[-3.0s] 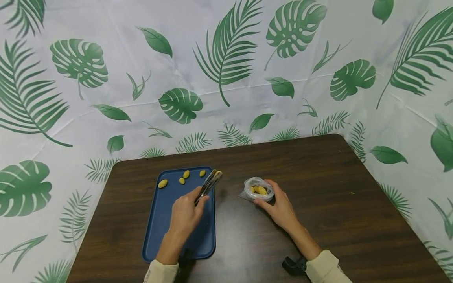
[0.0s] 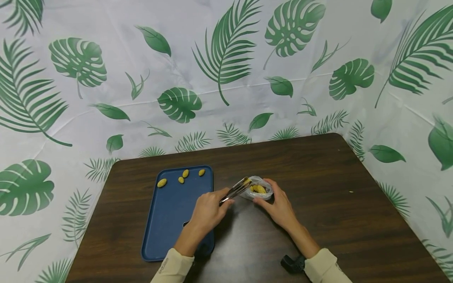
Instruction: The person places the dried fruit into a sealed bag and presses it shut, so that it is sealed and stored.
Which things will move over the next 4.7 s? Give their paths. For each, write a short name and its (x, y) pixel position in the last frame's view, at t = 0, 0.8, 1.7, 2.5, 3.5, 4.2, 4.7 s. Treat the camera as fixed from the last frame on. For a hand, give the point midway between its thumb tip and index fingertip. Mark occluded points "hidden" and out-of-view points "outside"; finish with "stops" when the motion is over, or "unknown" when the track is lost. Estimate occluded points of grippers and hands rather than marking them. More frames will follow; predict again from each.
metal tongs: (234, 192) (237, 191) (231, 185) (211, 182) (194, 181) stops
left hand: (236, 196) (240, 196) (234, 189) (214, 188) (197, 188) stops

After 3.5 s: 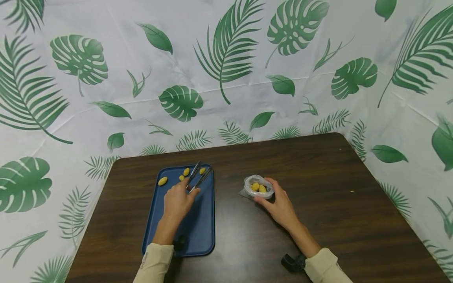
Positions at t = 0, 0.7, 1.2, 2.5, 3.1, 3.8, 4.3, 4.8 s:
metal tongs: (195, 180) (194, 179) (195, 178) (195, 179) (196, 178) (206, 179) (218, 182) (221, 183)
yellow dried fruit: (202, 171) (202, 171) (202, 171) (202, 170) (203, 167) (216, 168) (228, 171) (233, 172)
left hand: (198, 187) (197, 185) (198, 185) (197, 183) (199, 183) (210, 185) (218, 185) (223, 187)

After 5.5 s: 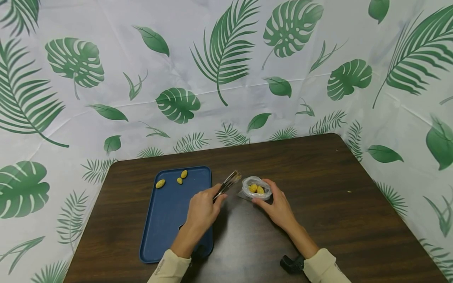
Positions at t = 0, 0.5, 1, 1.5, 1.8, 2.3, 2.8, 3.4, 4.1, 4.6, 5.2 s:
metal tongs: (224, 187) (229, 189) (235, 191) (241, 191) (243, 190) (233, 188) (227, 187) (216, 186) (206, 186) (199, 186) (192, 186)
yellow dried fruit: (236, 176) (241, 176) (247, 179) (253, 181) (254, 188) stops
left hand: (227, 190) (232, 192) (238, 195) (243, 194) (244, 195) (235, 193) (229, 193) (218, 191) (208, 193) (202, 193) (194, 194)

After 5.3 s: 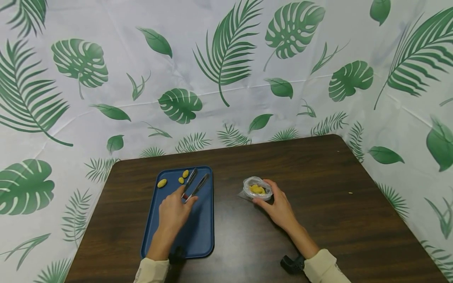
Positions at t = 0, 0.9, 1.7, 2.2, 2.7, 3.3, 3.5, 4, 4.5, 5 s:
metal tongs: (192, 186) (177, 185) (174, 186) (174, 187) (173, 187) (177, 184) (179, 183) (185, 184) (201, 186) (219, 190)
yellow dried fruit: (181, 180) (181, 180) (181, 180) (179, 180) (177, 179) (182, 174) (185, 171) (192, 171) (211, 174) (232, 179)
left hand: (195, 194) (179, 192) (176, 195) (176, 194) (174, 192) (179, 189) (181, 188) (189, 189) (203, 192) (221, 194)

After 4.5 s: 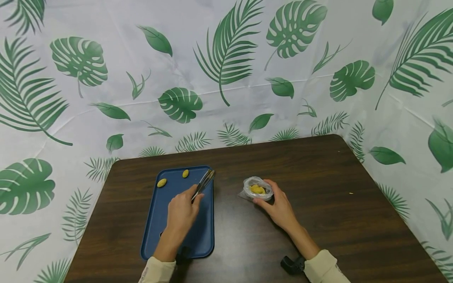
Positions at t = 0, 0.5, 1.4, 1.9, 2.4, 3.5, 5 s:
metal tongs: (201, 186) (219, 190) (238, 193) (241, 193) (246, 188) (205, 180) (183, 181)
yellow dried fruit: (212, 174) (232, 179) (252, 184) (254, 185) hidden (251, 184) (251, 184)
left hand: (204, 192) (221, 194) (239, 196) (243, 196) (247, 191) (209, 187) (185, 187)

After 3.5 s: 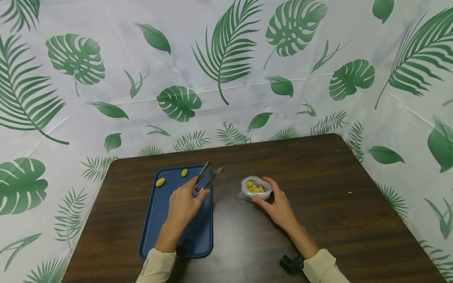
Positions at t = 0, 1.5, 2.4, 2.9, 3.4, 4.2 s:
metal tongs: (204, 180) (182, 181) (177, 181) (179, 180) stops
left hand: (207, 187) (184, 186) (181, 190) (181, 190) (181, 187) (183, 185)

